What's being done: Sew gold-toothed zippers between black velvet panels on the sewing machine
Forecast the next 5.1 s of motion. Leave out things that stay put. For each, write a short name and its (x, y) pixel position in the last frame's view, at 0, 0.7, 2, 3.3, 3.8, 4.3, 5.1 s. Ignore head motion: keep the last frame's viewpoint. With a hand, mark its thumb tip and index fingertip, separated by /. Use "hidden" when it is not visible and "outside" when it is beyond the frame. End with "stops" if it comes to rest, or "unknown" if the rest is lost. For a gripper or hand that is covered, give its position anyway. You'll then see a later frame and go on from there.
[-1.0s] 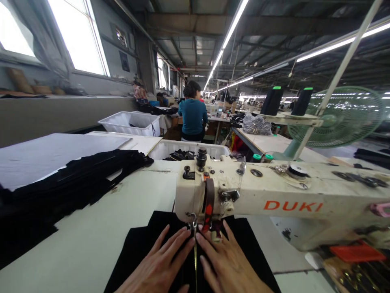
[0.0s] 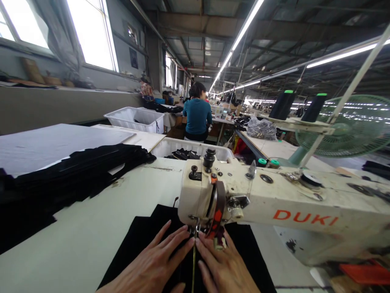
black velvet panels joined by gold zipper: (194, 255) outside outside outside (192, 266) (192, 239) (184, 228)
left hand: (175, 276)/(198, 243) outside outside unknown
right hand: (200, 260)/(192, 241) outside outside outside unknown

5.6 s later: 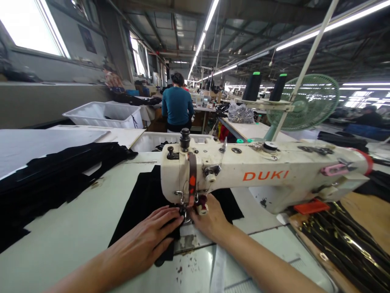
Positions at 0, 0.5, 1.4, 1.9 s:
right hand: (193, 208)/(191, 204) (188, 219)/(185, 218) (190, 219)/(187, 219) (191, 216)/(187, 215)

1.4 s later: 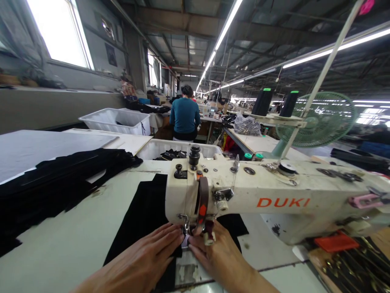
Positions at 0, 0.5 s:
left hand: (164, 256)/(191, 242) (173, 258)/(190, 237)

